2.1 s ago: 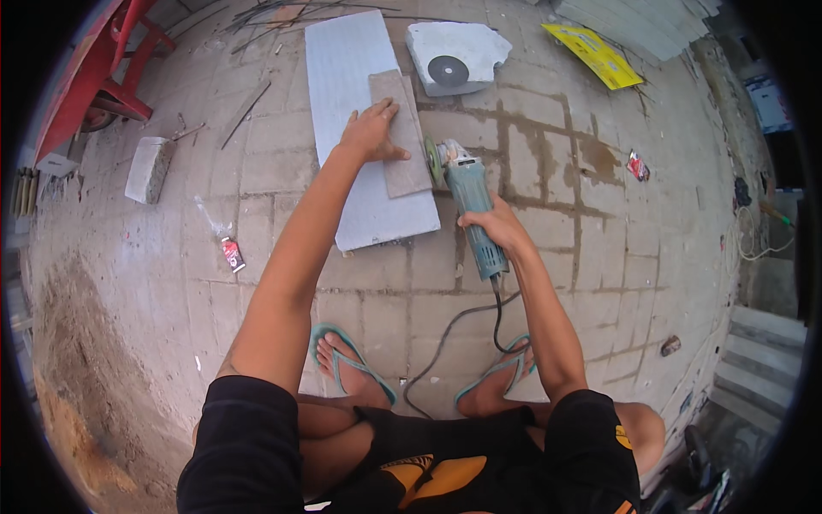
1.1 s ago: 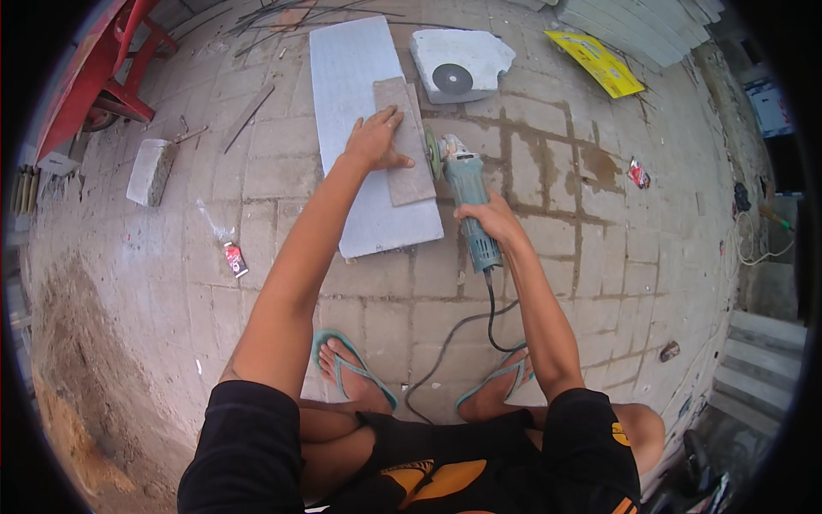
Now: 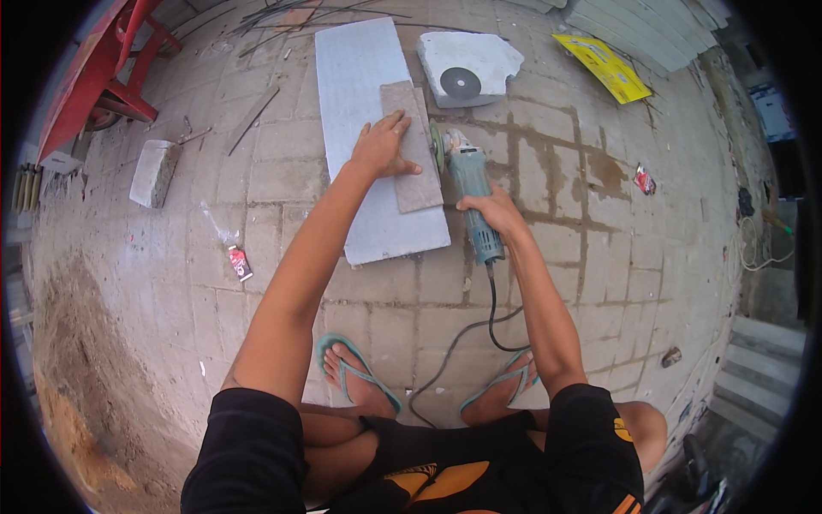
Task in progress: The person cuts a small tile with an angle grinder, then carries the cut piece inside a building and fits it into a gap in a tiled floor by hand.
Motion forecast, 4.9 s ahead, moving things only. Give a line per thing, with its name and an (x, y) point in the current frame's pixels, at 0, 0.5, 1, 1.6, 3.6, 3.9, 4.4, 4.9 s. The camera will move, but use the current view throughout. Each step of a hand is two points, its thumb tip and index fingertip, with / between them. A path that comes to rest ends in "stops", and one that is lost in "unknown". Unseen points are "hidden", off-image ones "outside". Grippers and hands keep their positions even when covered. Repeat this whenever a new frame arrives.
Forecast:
teal corded angle grinder: (473, 190) (473, 182) (470, 177) (471, 176) (468, 158) (466, 154) stops
right hand: (463, 205)/(473, 187) (463, 198)/(471, 182) (461, 192)/(467, 180) (461, 193)/(468, 180) (456, 170)/(467, 162) (456, 165)/(466, 160) stops

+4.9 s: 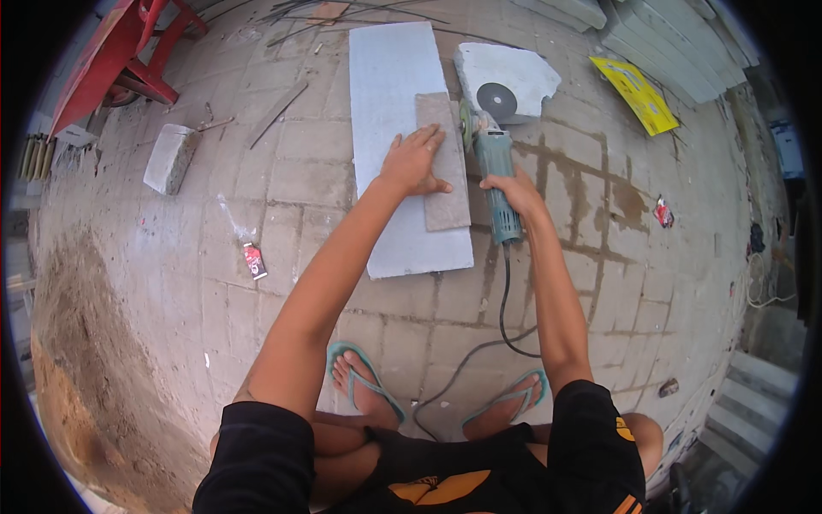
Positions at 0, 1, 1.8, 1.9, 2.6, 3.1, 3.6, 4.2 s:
teal corded angle grinder: (496, 170) (495, 180) (493, 162) (495, 166) (498, 203) (498, 186) (494, 170) (568, 144)
right hand: (485, 183)/(495, 173) (485, 192)/(492, 184) (481, 173)/(490, 166) (484, 177)/(492, 169) (486, 218)/(494, 200) (484, 199)/(496, 187) (483, 181)/(493, 172) (556, 151)/(554, 155)

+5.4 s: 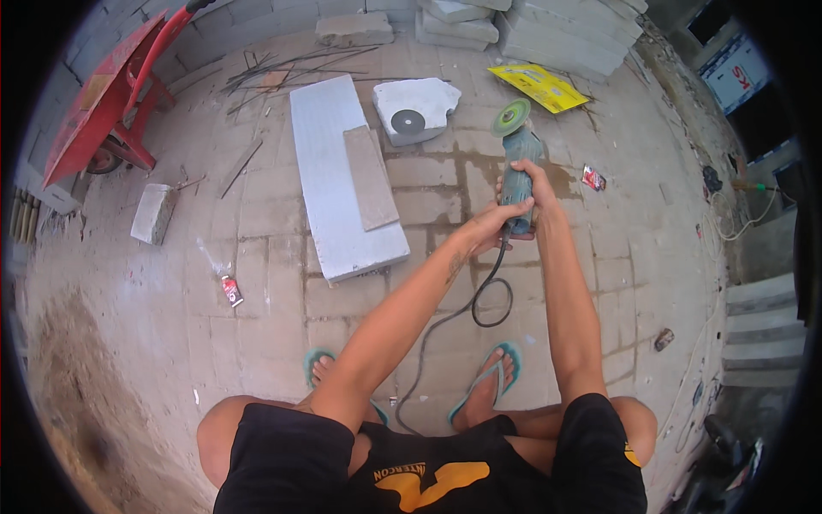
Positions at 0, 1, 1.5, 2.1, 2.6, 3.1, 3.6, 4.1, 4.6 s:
teal corded angle grinder: (519, 170) (443, 104) (431, 95) (430, 95) (427, 96) (433, 87) stops
rectangular beige tile: (370, 177) (368, 174) (335, 180) (334, 183) (334, 183) (334, 183) (334, 183) (334, 183) hidden
narrow tapered tile strip: hidden hidden (389, 177) (399, 182) (436, 151) (396, 107) (720, 90) hidden hidden
left hand: (531, 200)/(528, 213) (386, 180)/(355, 158) (348, 187)/(326, 172) (414, 194)/(416, 194) (433, 162)/(444, 151) (395, 55)/(384, 63) (684, 17)/(691, 43) unknown
right hand: (515, 164)/(507, 173) (434, 114)/(449, 120) (422, 105)/(439, 108) (422, 107)/(441, 106) (421, 114)/(448, 99) (427, 129)/(404, 124) (752, 148)/(727, 120) unknown

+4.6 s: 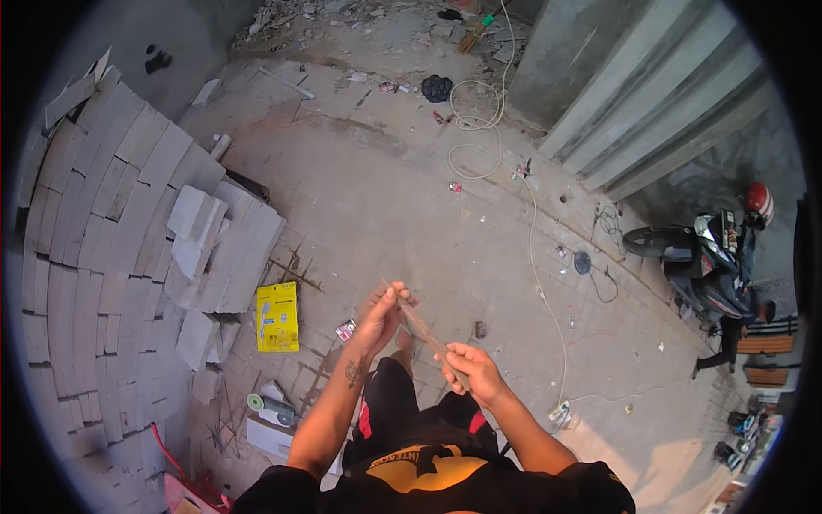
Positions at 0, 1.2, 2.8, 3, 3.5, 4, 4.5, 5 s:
narrow tapered tile strip: (425, 334) outside outside outside outside outside outside outside
left hand: (390, 292)/(404, 287) (336, 21)/(337, 26) outside outside outside outside outside outside
right hand: (450, 352)/(439, 357) outside/(405, 1) outside outside outside outside outside outside

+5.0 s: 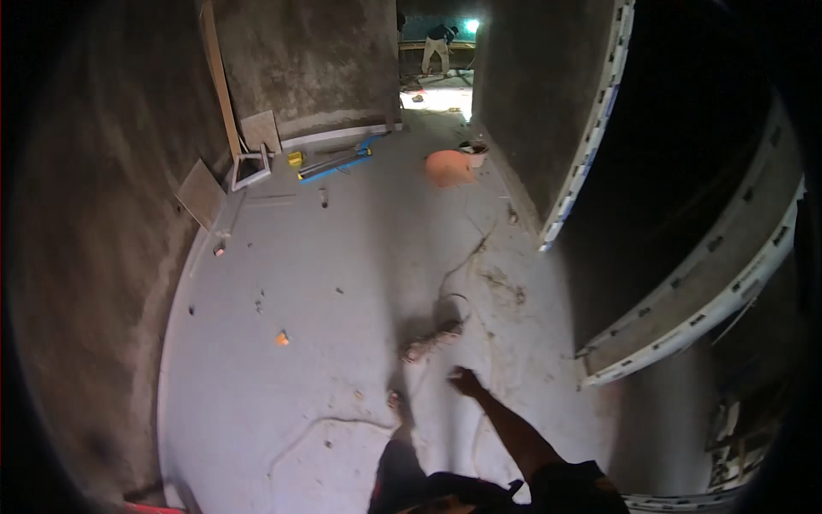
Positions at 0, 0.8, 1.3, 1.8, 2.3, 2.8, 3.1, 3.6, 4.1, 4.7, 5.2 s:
narrow tapered tile strip: (284, 390) (326, 218) (319, 190) (381, 106) (406, 85) (430, 79) (418, 70) (409, 63) (405, 69) (381, 94) (372, 111)
left hand: (310, 494)/(311, 497) (319, 213)/(322, 225) (324, 180)/(323, 184) (379, 104)/(382, 106) (404, 84)/(405, 88) (412, 82)/(411, 82) (405, 71)/(405, 75) (406, 62)/(405, 63) (394, 75)/(392, 77) (384, 91)/(385, 92) (376, 110)/(377, 111)
right hand: (413, 398)/(420, 396) (441, 253)/(443, 254) (414, 164)/(415, 165) (396, 109)/(392, 114) (408, 82)/(409, 87) (432, 79)/(434, 81) (422, 71)/(425, 71) (414, 65)/(416, 65) (408, 67)/(410, 68) (385, 92)/(386, 94) (365, 110)/(363, 111)

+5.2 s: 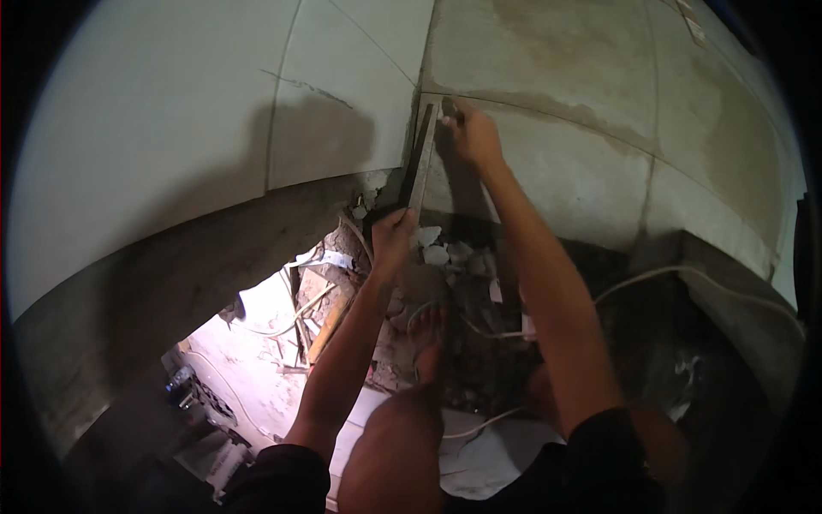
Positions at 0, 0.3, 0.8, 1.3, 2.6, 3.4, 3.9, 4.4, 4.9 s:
narrow tapered tile strip: (423, 173) (412, 156) (410, 157) (409, 158) (411, 152) stops
left hand: (410, 209)/(417, 212) (404, 201)/(406, 203) (405, 197)/(399, 194) (397, 199)/(397, 199) (398, 200)/(399, 212) (404, 199)/(401, 206) (404, 201)/(406, 205) (403, 202)/(403, 209) (413, 209)/(403, 218)
right hand: (442, 116)/(446, 101) (424, 106)/(422, 89) (420, 110)/(422, 89) (418, 103)/(423, 90) (426, 84)/(432, 80) (425, 99)/(424, 89) stops

